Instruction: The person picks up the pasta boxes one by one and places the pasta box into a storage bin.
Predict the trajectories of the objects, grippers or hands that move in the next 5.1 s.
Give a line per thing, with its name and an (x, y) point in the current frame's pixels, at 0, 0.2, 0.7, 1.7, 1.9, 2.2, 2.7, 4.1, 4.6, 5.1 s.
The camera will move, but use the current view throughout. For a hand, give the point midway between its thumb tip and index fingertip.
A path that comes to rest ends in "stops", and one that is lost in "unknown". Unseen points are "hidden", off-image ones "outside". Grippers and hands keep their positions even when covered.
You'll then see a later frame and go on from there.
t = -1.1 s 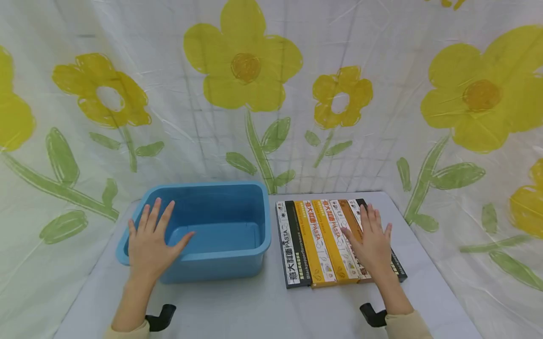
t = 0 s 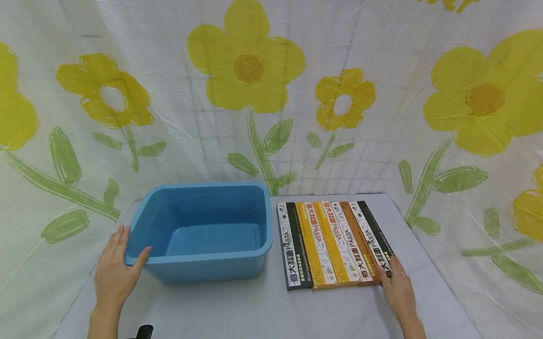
black and white pasta box: (376, 238) (376, 238) (376, 238) (379, 238) (379, 238) (379, 237) (375, 226) (334, 217) (311, 218) (277, 218)
right hand: (384, 262) (384, 266) (386, 267) (391, 263) (392, 264) (393, 261) (393, 250) (363, 237) (342, 233) (310, 226)

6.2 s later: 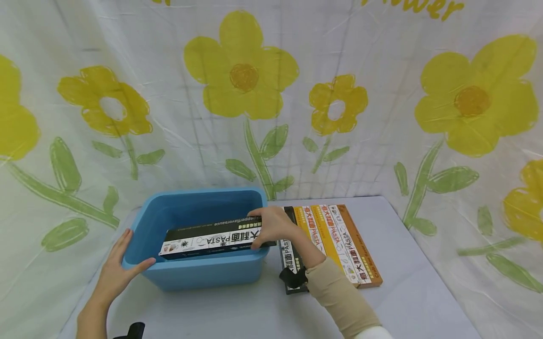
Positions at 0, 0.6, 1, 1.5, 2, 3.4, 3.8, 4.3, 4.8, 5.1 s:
black and white pasta box: (216, 238) (214, 243) (212, 246) (210, 249) (208, 249) (210, 255) stops
right hand: (245, 231) (233, 233) (226, 238) (219, 243) (219, 247) (224, 235) (245, 232) (296, 239) (351, 258) (364, 271)

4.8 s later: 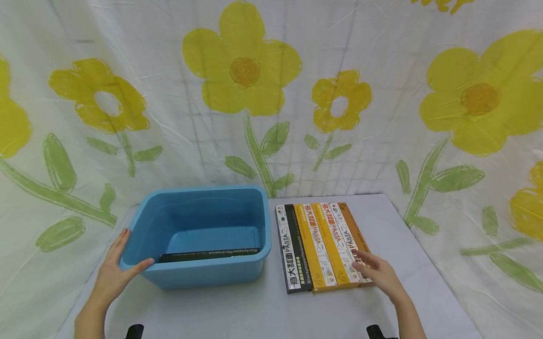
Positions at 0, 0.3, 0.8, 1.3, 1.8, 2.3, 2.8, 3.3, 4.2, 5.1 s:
brown and white pasta box: (355, 241) (355, 241) (355, 242) (356, 240) (357, 240) (358, 239) (359, 238) (362, 237) (364, 233) (356, 224)
right hand: (352, 258) (365, 271) (365, 274) (368, 267) (367, 267) (369, 265) (371, 263) (374, 262) (378, 257) (375, 248)

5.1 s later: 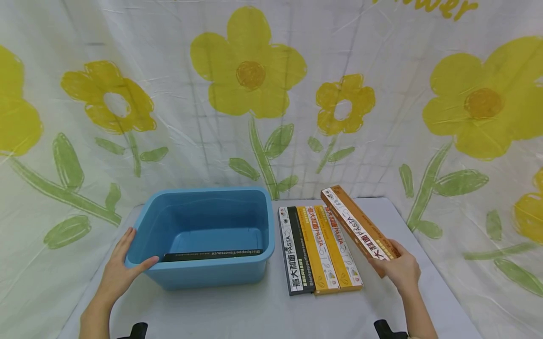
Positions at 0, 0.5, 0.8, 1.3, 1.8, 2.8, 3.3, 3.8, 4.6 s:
brown and white pasta box: (359, 226) (347, 222) (340, 219) (323, 212) (297, 209) (246, 211) (227, 221) (220, 226) (215, 232)
right hand: (377, 251) (367, 245) (362, 241) (348, 233) (326, 227) (279, 216) (256, 218) (238, 218) (226, 224)

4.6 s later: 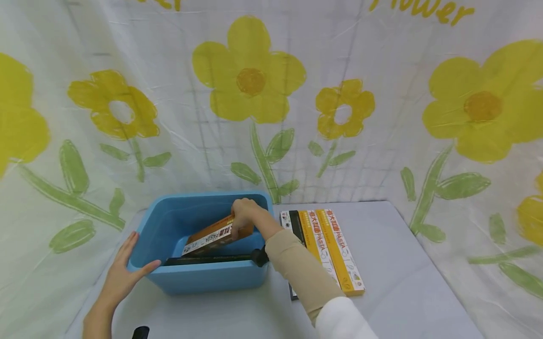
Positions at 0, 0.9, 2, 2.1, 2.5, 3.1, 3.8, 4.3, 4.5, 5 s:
yellow and white pasta box: (339, 250) (339, 250) (339, 250) (339, 250) (339, 250) (335, 244) (336, 240) (339, 241) (344, 244) (345, 247)
right hand: (228, 228) (213, 228) (308, 211) (319, 219) (346, 247) (345, 282) (341, 279) (351, 277) (360, 277) (357, 276)

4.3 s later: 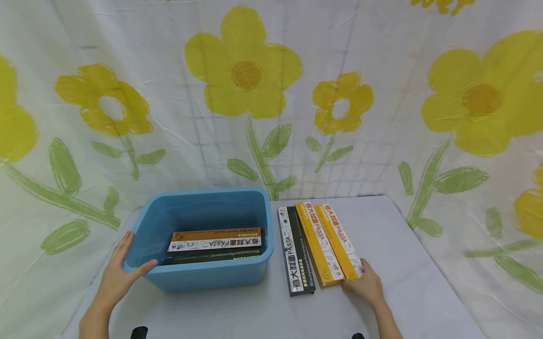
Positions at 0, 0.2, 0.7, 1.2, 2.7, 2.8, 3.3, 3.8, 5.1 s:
yellow and white pasta box: (339, 241) (345, 244) (346, 246) (350, 246) (348, 219) (343, 218) (329, 215) (298, 219) (225, 232)
right hand: (350, 272) (358, 272) (356, 271) (366, 267) (366, 242) (364, 241) (354, 236) (326, 235) (264, 234)

